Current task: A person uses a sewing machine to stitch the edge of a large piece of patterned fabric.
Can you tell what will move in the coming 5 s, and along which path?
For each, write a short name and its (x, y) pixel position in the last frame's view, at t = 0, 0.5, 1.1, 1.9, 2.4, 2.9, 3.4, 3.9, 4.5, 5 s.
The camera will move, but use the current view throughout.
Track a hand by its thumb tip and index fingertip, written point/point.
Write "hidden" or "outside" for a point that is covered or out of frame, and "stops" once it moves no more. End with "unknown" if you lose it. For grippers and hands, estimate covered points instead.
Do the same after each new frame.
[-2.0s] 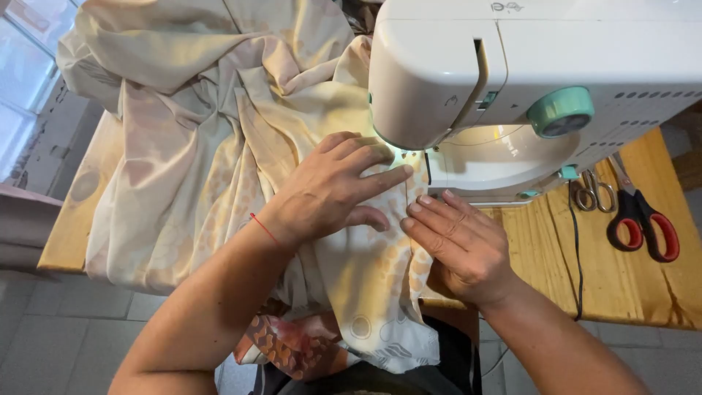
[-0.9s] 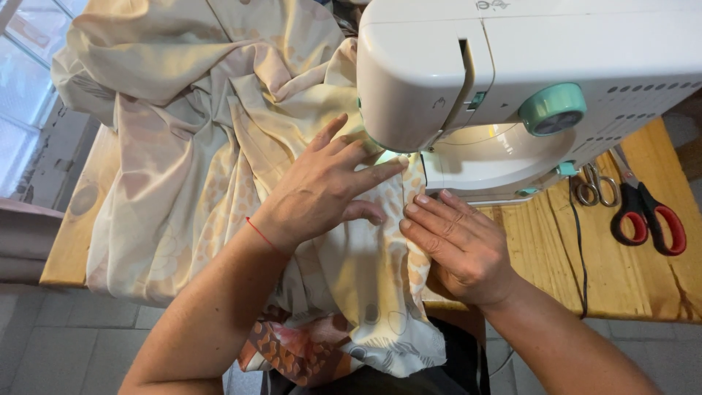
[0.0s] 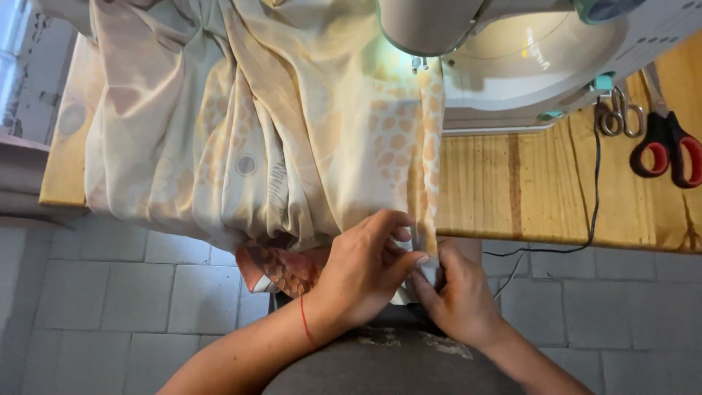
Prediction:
large cream patterned fabric: (269, 93) (265, 95) (260, 102) (254, 89) (259, 91) (262, 95) (261, 96) (259, 95) (254, 90) (252, 86)
left hand: (421, 258)/(410, 228) (409, 248)/(406, 251) (369, 236)/(365, 226) (447, 251)/(448, 258) (418, 254)/(423, 262) (394, 245)/(398, 251) (398, 248)/(381, 230) (395, 245)/(395, 245) (431, 258)/(424, 274) (424, 260)/(415, 282)
right hand: (414, 273)/(437, 274) (428, 263)/(430, 268) (387, 277)/(379, 264) (390, 285)/(385, 267) (447, 244)/(439, 240) (397, 266)/(399, 280) (395, 265)/(398, 279) (393, 266)/(399, 278) (400, 292)/(408, 299) (463, 186)/(467, 169)

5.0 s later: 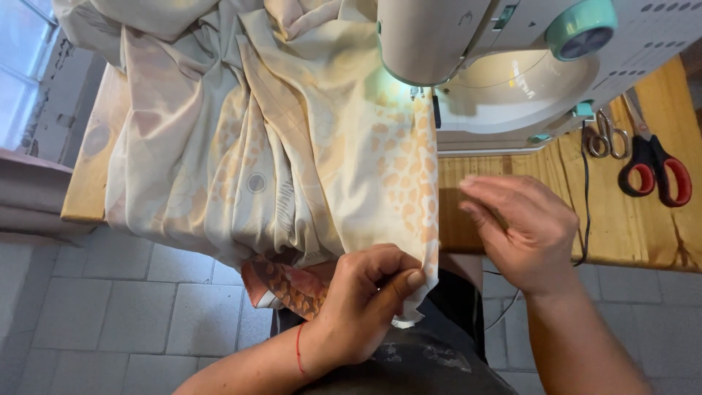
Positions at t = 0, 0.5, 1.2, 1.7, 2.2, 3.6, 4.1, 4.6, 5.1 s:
left hand: (423, 272)/(416, 293) (421, 270)/(415, 294) (426, 268)/(409, 292) (427, 275)/(415, 294) (421, 275)/(405, 296) (415, 268)/(411, 280) (425, 274)/(419, 285) stops
right hand: (459, 203)/(463, 188) (432, 171)/(418, 158) (420, 212)/(397, 201) (419, 162)/(395, 152) (422, 241)/(406, 235) (432, 216)/(413, 208) (429, 139)/(403, 132) (425, 127)/(415, 98) (438, 162)/(410, 152)

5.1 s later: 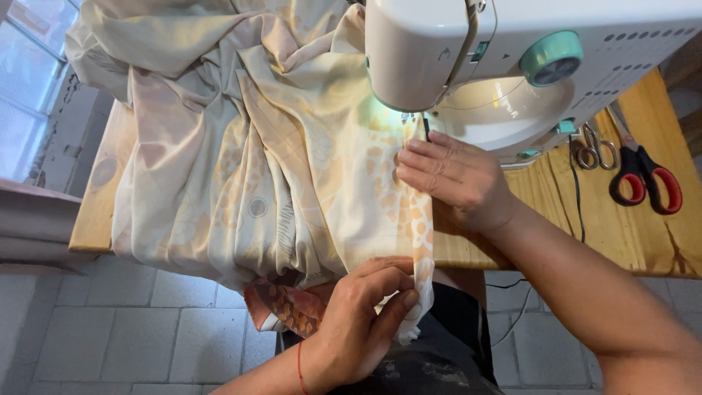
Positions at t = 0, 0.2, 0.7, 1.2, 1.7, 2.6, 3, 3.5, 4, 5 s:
large cream patterned fabric: (263, 139) (264, 138) (266, 138) (266, 139) (268, 134) (280, 118) (271, 124) (263, 118) stops
left hand: (416, 290)/(412, 302) (414, 288)/(410, 297) (413, 283)/(405, 297) (414, 283)/(404, 305) (285, 188)/(252, 157) outside (285, 66)/(317, 53) (400, 181)/(407, 141) (399, 187)/(414, 138) (389, 187)/(411, 131)
right hand: (428, 180)/(401, 171) (422, 209)/(400, 205) (419, 250)/(400, 240) (415, 256)/(398, 242) (421, 265)/(400, 241) (419, 248)/(403, 235) (432, 255)/(406, 237) (442, 270)/(425, 246) (438, 262)/(413, 239) (435, 259)/(409, 235)

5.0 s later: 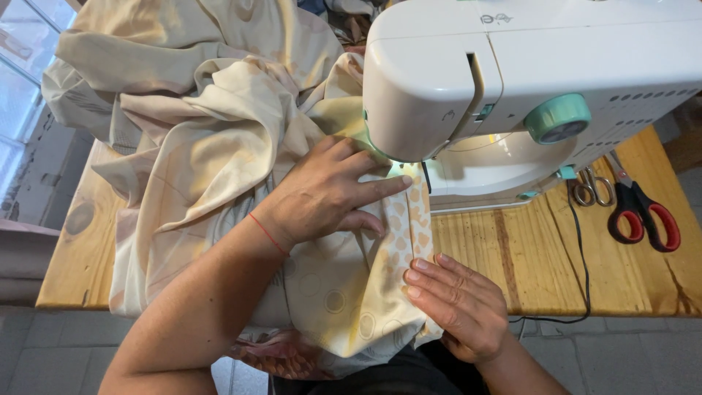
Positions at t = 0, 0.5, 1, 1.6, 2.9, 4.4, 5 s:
right hand: (440, 322)/(410, 292) (434, 312)/(408, 287) (426, 310)/(406, 283) (423, 306)/(404, 279) (424, 289)/(405, 264) (430, 264)/(403, 250) (428, 262)/(404, 246)

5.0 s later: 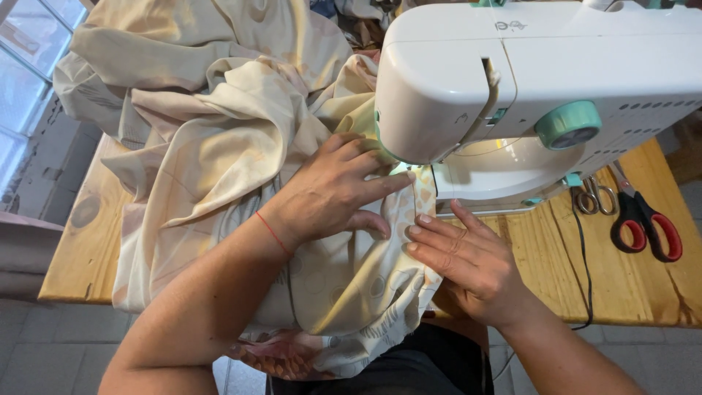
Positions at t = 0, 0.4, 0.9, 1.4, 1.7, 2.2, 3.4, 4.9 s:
large cream patterned fabric: (257, 166) (257, 165) (256, 166) (257, 166) (257, 167) (256, 167) (257, 168) (242, 201)
left hand: (390, 237)/(409, 177) (391, 244)/(416, 181) (392, 239)/(409, 180) (393, 244)/(414, 178) (394, 242)/(412, 180) (391, 239)/(411, 177) (391, 237)/(410, 174) (327, 297)/(309, 271)
right hand: (433, 264)/(409, 248) (429, 263)/(407, 245) (424, 259)/(407, 240) (429, 248)/(407, 234) (426, 248)/(406, 233) (424, 243)/(407, 229) (432, 230)/(408, 224) (349, 236)/(387, 242)

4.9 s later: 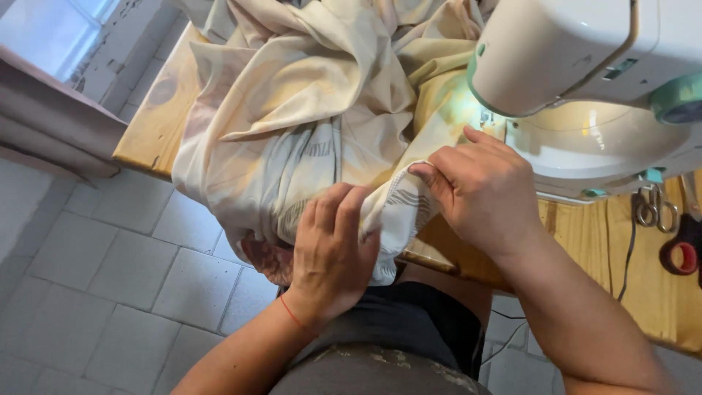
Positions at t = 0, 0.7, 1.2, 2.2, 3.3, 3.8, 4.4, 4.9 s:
large cream patterned fabric: (324, 104) (330, 104) (334, 105) (344, 109) (338, 117) stops
left hand: (372, 220)/(366, 188) (373, 248)/(368, 213) (374, 238)/(374, 237) (463, 329)/(442, 340) (447, 297)/(418, 282) (416, 273)/(410, 270) (418, 274)/(409, 278) (423, 277)/(408, 275)
right hand: (415, 164)/(447, 183) (436, 197)/(439, 195) (443, 204)/(446, 200) (500, 274)/(444, 255) (439, 292)/(441, 298) (428, 290)/(430, 294) (423, 289)/(428, 293) (422, 290)/(432, 298)

